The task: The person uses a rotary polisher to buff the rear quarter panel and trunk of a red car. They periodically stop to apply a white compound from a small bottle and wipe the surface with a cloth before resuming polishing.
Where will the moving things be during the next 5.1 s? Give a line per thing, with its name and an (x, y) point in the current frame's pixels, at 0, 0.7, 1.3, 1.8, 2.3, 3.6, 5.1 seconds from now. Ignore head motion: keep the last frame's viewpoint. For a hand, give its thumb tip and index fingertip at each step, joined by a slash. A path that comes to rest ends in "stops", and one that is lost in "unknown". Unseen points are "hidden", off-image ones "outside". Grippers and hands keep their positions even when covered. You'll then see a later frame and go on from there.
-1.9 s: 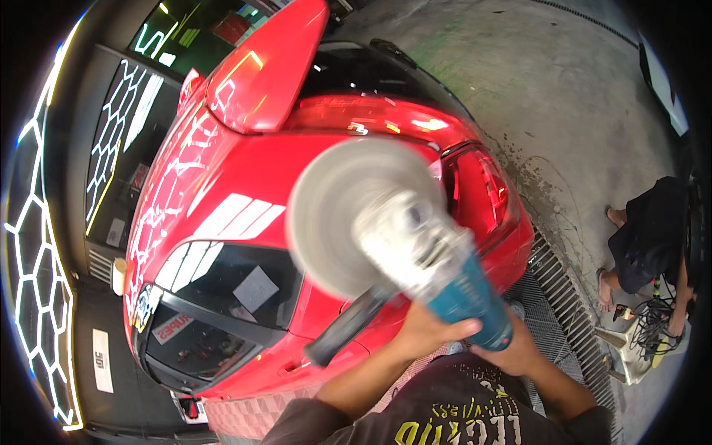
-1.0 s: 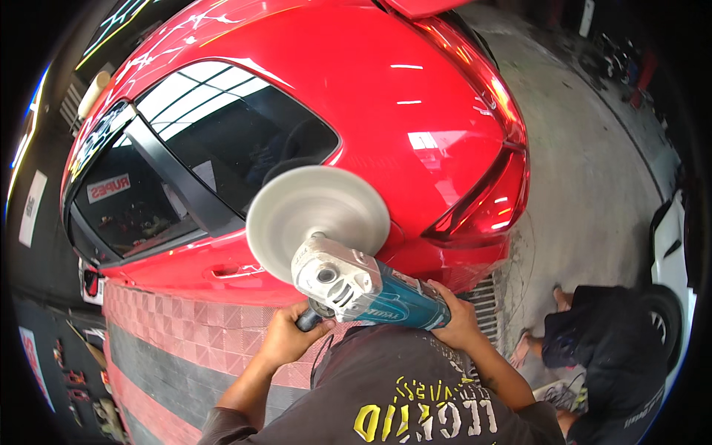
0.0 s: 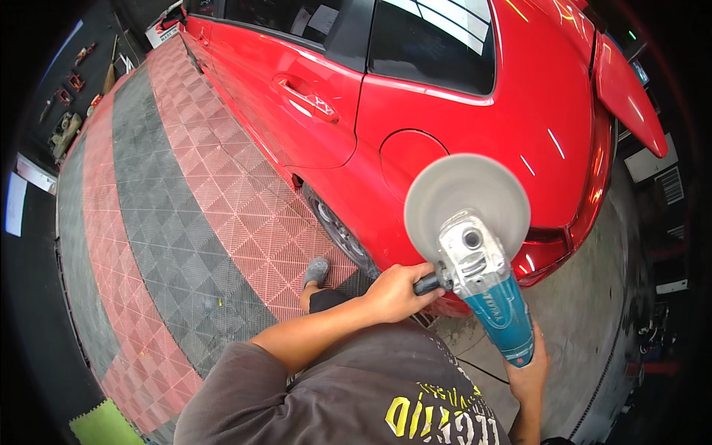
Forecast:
teal rotary polisher with wool pad: (476, 256) (377, 173) (448, 173) (304, 119) (391, 183) (313, 165) (280, 118)
left hand: (439, 293)/(438, 278) (347, 209)/(348, 198) (387, 204)/(385, 192) (268, 151)/(270, 142) (337, 211)/(342, 194) (280, 191)/(278, 179) (256, 153)/(256, 144)
right hand: (507, 351)/(532, 318) (437, 280)/(467, 239) (490, 315)/(507, 294) (349, 207)/(379, 178) (425, 296)/(455, 269) (368, 252)/(384, 222) (340, 180)/(361, 156)

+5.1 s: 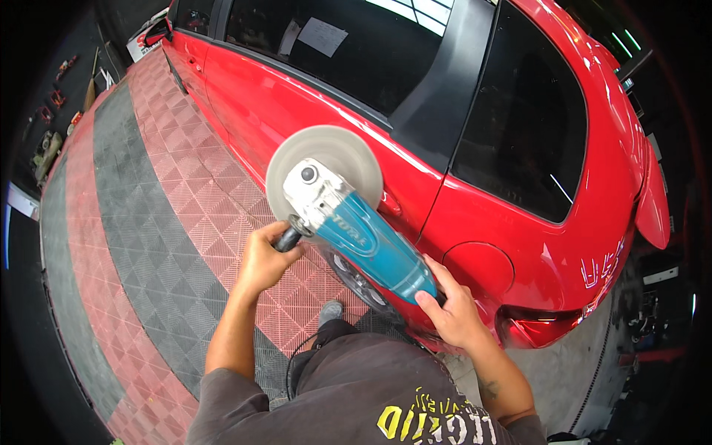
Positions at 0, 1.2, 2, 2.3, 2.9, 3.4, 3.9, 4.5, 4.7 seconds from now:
teal rotary polisher with wool pad: (334, 209) (430, 299) (333, 249) (366, 283) (339, 266) (363, 287) (443, 356) (367, 287) (400, 318)
left hand: (306, 248)/(301, 234) (396, 330)/(394, 321) (304, 277)/(302, 265) (343, 315)/(340, 300) (314, 291)/(311, 282) (339, 312)/(340, 303) (420, 378)/(423, 365) (344, 311)/(337, 302) (380, 344)/(373, 335)
right hand: (419, 295)/(429, 258) (478, 381)/(494, 349) (399, 324)/(409, 292) (423, 362)/(443, 320) (400, 341)/(415, 304) (423, 355)/(437, 322) (468, 410)/(485, 386) (426, 360)/(439, 326) (444, 387)/(464, 353)

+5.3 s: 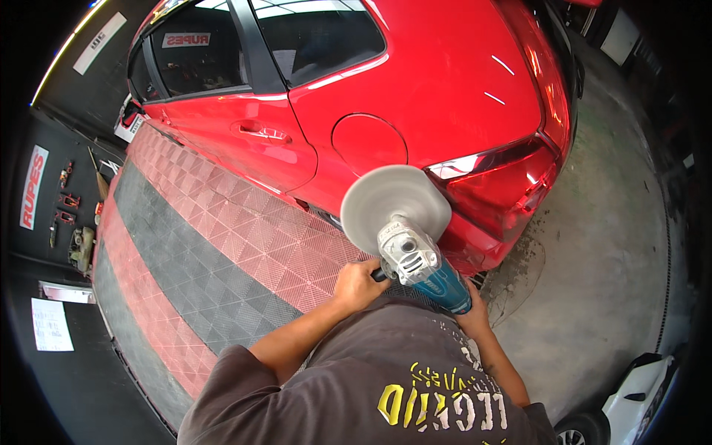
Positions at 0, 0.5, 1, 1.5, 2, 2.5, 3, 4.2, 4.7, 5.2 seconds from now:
teal rotary polisher with wool pad: (409, 247) (415, 250) (337, 220) (418, 251) (322, 214) (403, 254) (287, 203) (260, 190) (395, 248) (404, 258)
left hand: (388, 278)/(383, 268) (397, 285)/(389, 276) (331, 250)/(326, 250) (400, 283)/(390, 279) (314, 245)/(310, 241) (377, 286)/(369, 278) (282, 232)/(281, 229) (256, 214)/(254, 214) (373, 278)/(368, 274) (387, 288)/(382, 280)
right hand: (450, 307)/(463, 274) (466, 313)/(476, 281) (428, 281)/(425, 238) (475, 316)/(487, 281) (405, 278)/(403, 234) (456, 324)/(466, 285) (358, 256)/(356, 210) (317, 237)/(314, 193) (457, 309)/(464, 273) (461, 311)/(466, 279)

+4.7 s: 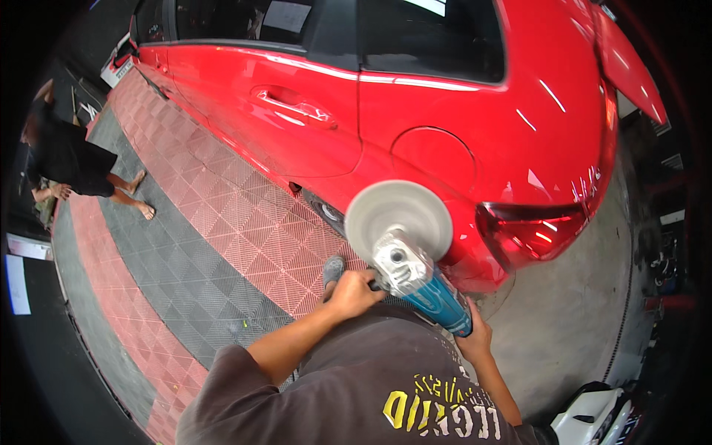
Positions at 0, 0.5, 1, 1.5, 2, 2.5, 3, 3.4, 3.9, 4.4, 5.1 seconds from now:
teal rotary polisher with wool pad: (406, 261) (409, 271) (343, 212) (418, 260) (358, 267) (546, 199) (493, 236) (129, 174) (124, 79) hidden hidden
left hand: (383, 290)/(376, 283) (389, 299)/(384, 289) (329, 248)/(324, 236) (401, 298)/(392, 285) (346, 309)/(333, 303) (499, 381)/(525, 401) (457, 421)/(520, 336) (226, 421)/(283, 169) (146, 336)/(248, 77) unknown
right hand: (453, 328)/(466, 295) (451, 327)/(461, 299) (420, 288)/(429, 248) (448, 326)/(471, 294) (430, 322)/(436, 275) (463, 321)/(483, 296) (439, 361)/(489, 326) (359, 391)/(413, 284) (314, 346)/(378, 222) (569, 283)/(607, 237) unknown

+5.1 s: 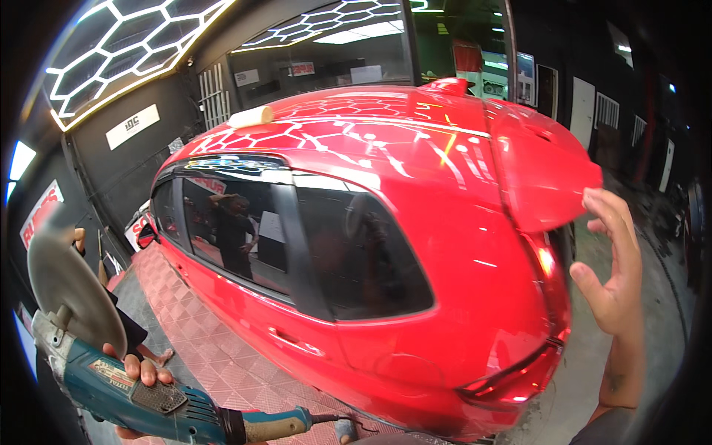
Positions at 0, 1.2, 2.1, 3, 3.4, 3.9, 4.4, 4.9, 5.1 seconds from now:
teal rotary polisher with wool pad: (95, 362) hidden (85, 337) (93, 324) (89, 308) (85, 309) (80, 309) (98, 312) (93, 325)
white squeeze bottle of compound: (250, 117) hidden (426, 162) (555, 220) (565, 167) (544, 216) (534, 208) (545, 231) (550, 240)
left hand: (124, 427)/(111, 336) (108, 398)/(95, 340) (106, 358)/(121, 352) (116, 400)/(108, 324) (115, 397)/(109, 318) unknown
right hand: (578, 269)/(590, 199) (247, 51)/(270, 28) (467, 154)/(450, 132) (578, 232)/(584, 208) (588, 182)/(578, 133) (580, 216)/(576, 201) (568, 198)/(558, 186) (601, 172)/(594, 108) (580, 246)/(581, 203)

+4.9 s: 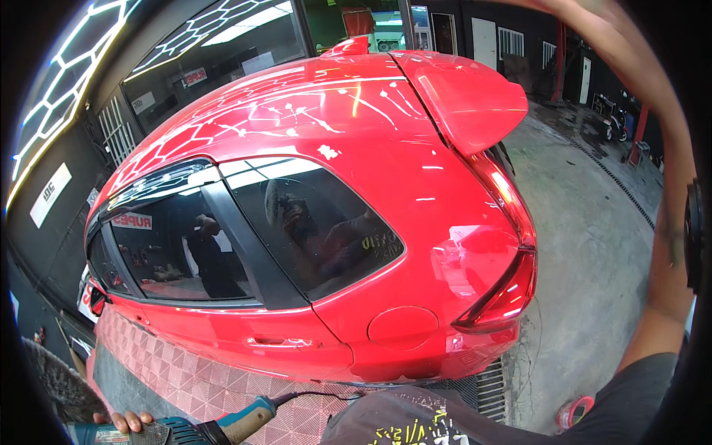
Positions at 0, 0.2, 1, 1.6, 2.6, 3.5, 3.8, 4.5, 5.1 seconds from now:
teal rotary polisher with wool pad: (83, 423) hidden (84, 423) (82, 409) (94, 424) hidden hidden (66, 401) (303, 345)
white squeeze bottle of compound: (457, 139) (465, 145) (439, 118) (509, 192) (506, 228) (168, 117) (146, 139) (97, 171) hidden
right hand: (496, 71)/(478, 22) (494, 144)/(482, 107) (470, 114)/(461, 104) (530, 196)/(525, 178) (531, 230)/(521, 215) (174, 118)/(175, 96) (152, 139)/(151, 121) (104, 226)/(100, 204) (434, 410)/(442, 349)

